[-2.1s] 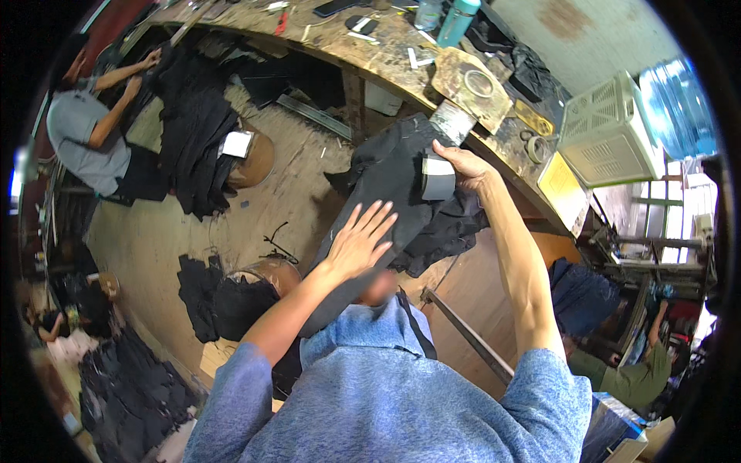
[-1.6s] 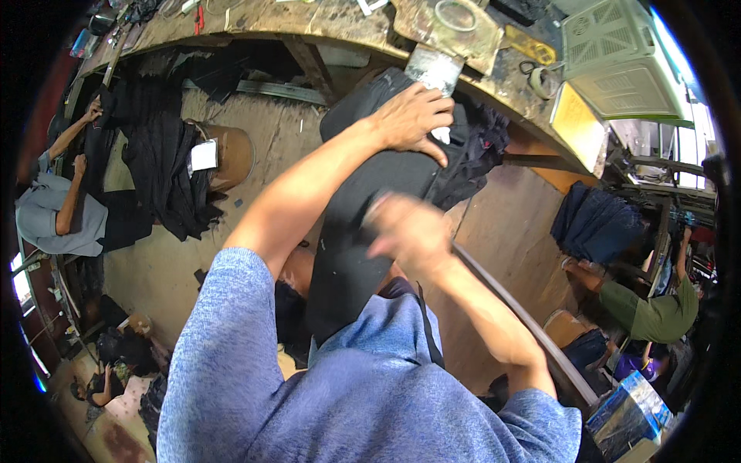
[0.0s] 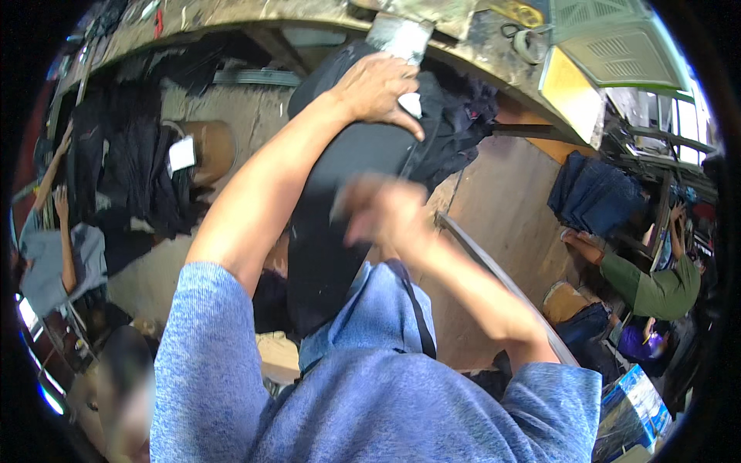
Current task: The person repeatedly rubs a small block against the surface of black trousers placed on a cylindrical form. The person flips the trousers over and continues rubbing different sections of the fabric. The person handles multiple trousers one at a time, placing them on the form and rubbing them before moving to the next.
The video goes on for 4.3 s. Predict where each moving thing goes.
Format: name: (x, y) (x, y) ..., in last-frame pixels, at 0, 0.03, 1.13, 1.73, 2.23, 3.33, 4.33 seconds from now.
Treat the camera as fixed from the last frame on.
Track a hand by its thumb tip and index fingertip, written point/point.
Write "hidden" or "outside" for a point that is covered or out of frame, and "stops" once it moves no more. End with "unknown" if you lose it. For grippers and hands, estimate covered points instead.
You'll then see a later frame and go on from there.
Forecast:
small sanding block: (343, 201) (362, 156) (379, 178) (410, 203) (429, 219) (310, 221) (324, 260)
black trousers: (353, 179) (347, 193) (334, 207) (319, 285) (350, 221) (342, 171) (352, 186)
left hand: (416, 133)/(405, 89) (416, 133)/(404, 89) (306, 198)/(273, 182) (313, 349)/(296, 347) (327, 179)/(296, 165) (372, 115)/(356, 85) (368, 108)/(354, 81)
right hand: (349, 239)/(346, 224) (363, 200)/(360, 188) (363, 168)/(377, 162) (343, 316)/(357, 297) (415, 227)/(429, 209) (322, 235)/(319, 205) (334, 279)/(324, 256)

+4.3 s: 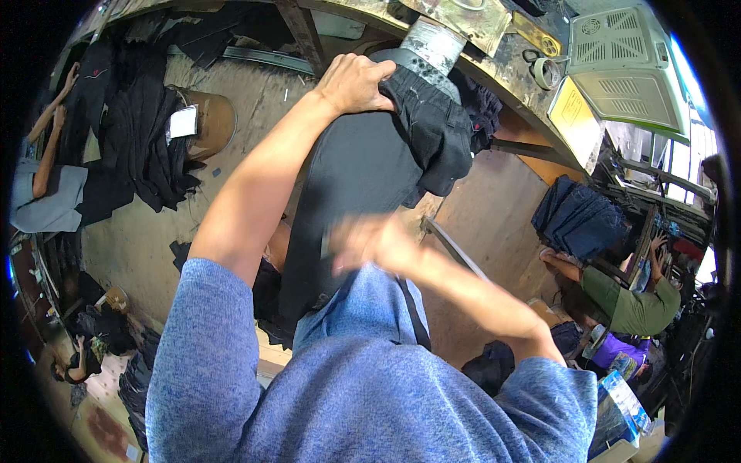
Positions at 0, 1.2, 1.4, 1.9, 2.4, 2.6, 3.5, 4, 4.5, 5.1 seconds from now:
small sanding block: (331, 243) (325, 192) (313, 288) (340, 124) (377, 258) (430, 225) (323, 232) (293, 263) (290, 240) (310, 183)
black trousers: (368, 174) (349, 172) (347, 188) (353, 192) (340, 252) (352, 226) (377, 174) (371, 168) (392, 135) (374, 131)
left hand: (391, 103)/(383, 75) (399, 99)/(389, 75) (396, 99)/(390, 73) (296, 276)/(276, 272) (308, 276)/(324, 263) (383, 199)/(410, 181) (440, 148)/(466, 125) (433, 143)/(465, 130) (426, 151)/(464, 128) (427, 154)/(475, 124)
right hand: (339, 264)/(331, 240) (325, 208)/(329, 186) (316, 291)/(318, 280) (315, 118)/(348, 95) (379, 274)/(378, 256) (421, 236)/(429, 219) (314, 250)/(328, 225) (291, 277)/(298, 252) (286, 242)/(294, 205) (304, 201)/(317, 173)

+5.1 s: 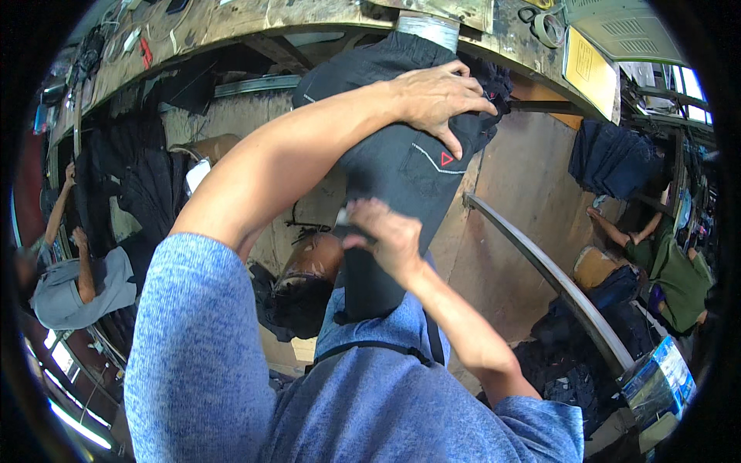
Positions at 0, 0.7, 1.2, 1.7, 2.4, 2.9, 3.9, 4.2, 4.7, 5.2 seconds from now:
small sanding block: (346, 220) (371, 283) (409, 266) (387, 202) (488, 200) (532, 200) (385, 338) hidden hidden hidden
black trousers: (396, 174) (399, 179) (391, 170) (362, 187) (394, 286) (462, 141) stops
black trousers: hidden hidden hidden (325, 350) (325, 350) (308, 327) (318, 311) (320, 332) (344, 374) (393, 346)
left hand: (453, 156)/(493, 112) (453, 146)/(483, 108) (444, 146)/(458, 101) (358, 314)/(344, 312) (381, 309)/(373, 305) (313, 314)/(307, 306) (300, 321)/(293, 309) (317, 346)/(312, 343) (329, 328)/(326, 312) (367, 304)/(350, 291)
right hand: (346, 238)/(351, 210) (374, 283)/(373, 265) (414, 257)/(413, 251) (369, 193)/(399, 178) (411, 248)/(410, 238) (538, 179)/(533, 188) (379, 350)/(383, 337) (357, 373)/(357, 358) (377, 347)/(378, 330) (411, 311)/(409, 290)

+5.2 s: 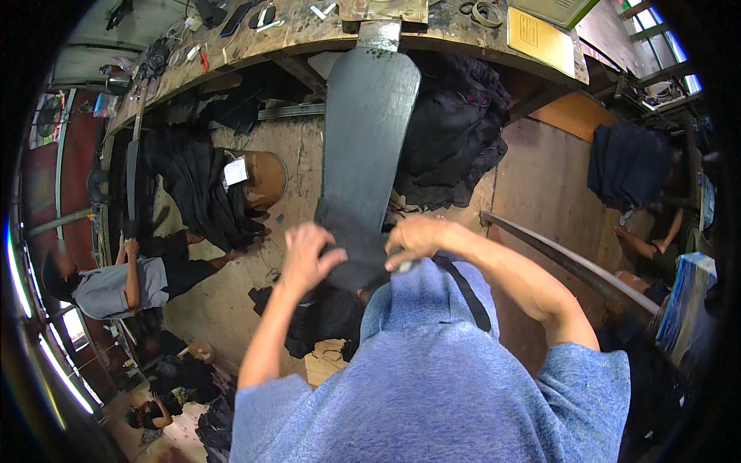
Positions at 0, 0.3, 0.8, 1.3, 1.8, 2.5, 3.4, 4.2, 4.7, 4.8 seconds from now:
small sanding block: hidden (406, 218) (404, 152) (373, 191) (339, 235) (352, 234) (352, 247) (356, 217) (409, 250) (414, 251)
black trousers: (345, 264) (373, 243) (361, 195) (354, 187) (339, 181) (354, 183) (353, 190) (351, 186) (361, 259) (363, 260)
left hand: (345, 257)/(329, 239) (372, 267)/(354, 247) (351, 201)/(342, 173) (369, 195)/(348, 177) (382, 172)/(354, 148) (385, 169)/(352, 151) (385, 168)/(354, 149) (329, 199)/(301, 190) (332, 318)/(323, 312) (331, 284)/(330, 270)
right hand: (388, 268)/(392, 254) (391, 226)/(392, 211) (382, 166)/(391, 154) (388, 177)/(400, 162) (340, 243)/(333, 220) (353, 261)/(350, 238) (353, 267)/(350, 243) (347, 218)/(351, 209) (389, 240)/(393, 246) (399, 231)/(402, 244)

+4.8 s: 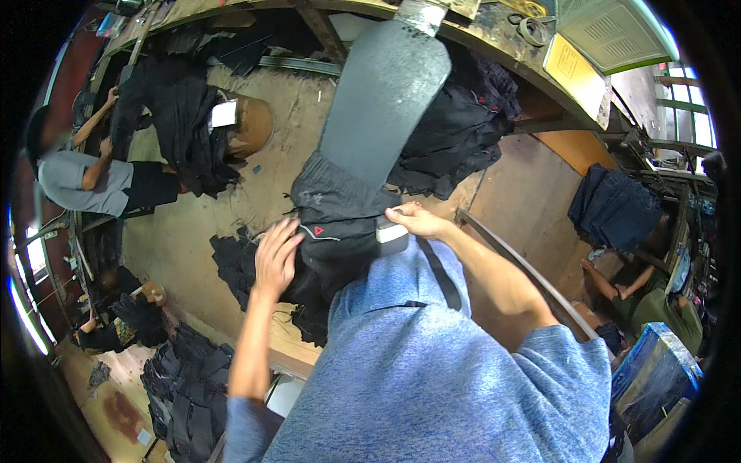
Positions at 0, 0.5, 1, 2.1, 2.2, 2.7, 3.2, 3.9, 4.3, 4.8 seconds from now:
small sanding block: (391, 236) (360, 209) (340, 196) (320, 150) (311, 171) (314, 212) (355, 176) (438, 124) (323, 202) (338, 192)
black trousers: (338, 234) (356, 162) (359, 164) (360, 154) (356, 160) (358, 162) (351, 159) (360, 161) stops
left hand: (300, 252)/(303, 238) (394, 152)/(416, 120) (407, 157)/(426, 121) (406, 159)/(424, 122) (405, 160)/(423, 122) (408, 155)/(426, 117) (314, 242)/(313, 238) (357, 78)/(346, 78) (407, 136)/(426, 110) (405, 146)/(427, 108)
right hand: (381, 213)/(380, 226) (370, 225)/(376, 204) (321, 236)/(330, 211) (297, 184)/(307, 163) (299, 180)/(310, 160) (302, 223)/(310, 202) (341, 165)/(373, 162) (421, 125)/(443, 113) (322, 229)/(323, 207) (329, 225)/(333, 201)

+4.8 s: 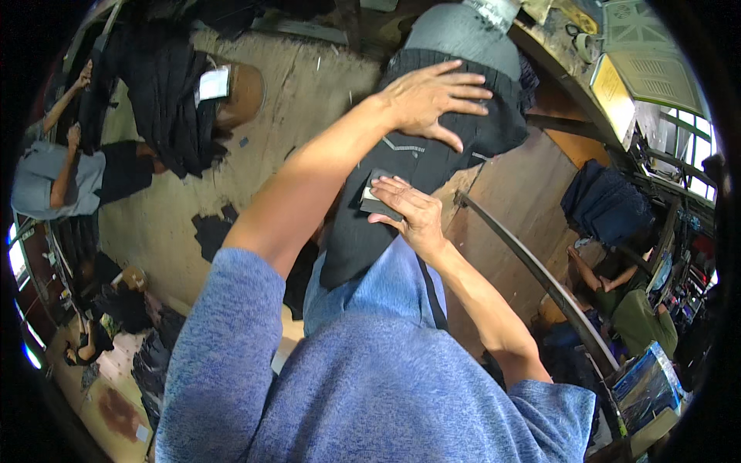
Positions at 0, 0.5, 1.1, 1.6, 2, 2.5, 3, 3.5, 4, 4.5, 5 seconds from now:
small sanding block: (377, 194) (386, 222) (393, 259) (397, 222) (382, 214) (474, 209) (405, 164) (418, 163) (433, 187) (340, 260) (353, 251)
black trousers: (403, 162) (402, 165) (401, 168) (399, 185) (375, 190) (387, 161) (377, 161) (373, 164) (397, 174) (396, 165) (399, 160)
left hand: (457, 149)/(486, 111) (458, 145)/(486, 111) (462, 132)/(483, 111) (448, 121)/(453, 85) (333, 279)/(328, 276) (432, 171)/(449, 140) (402, 238)/(403, 204) (389, 225)/(387, 192) (448, 165)/(453, 121) (450, 165)/(490, 103) (448, 161)/(488, 102)
right hand: (366, 232)/(372, 204) (380, 247)/(384, 221) (391, 268)/(385, 242) (399, 224)/(400, 220) (368, 204)/(400, 186) (478, 192)/(474, 188) (392, 147)/(417, 150) (396, 113)/(392, 136) (428, 198)/(442, 184) (342, 285)/(339, 254) (355, 270)/(352, 241)

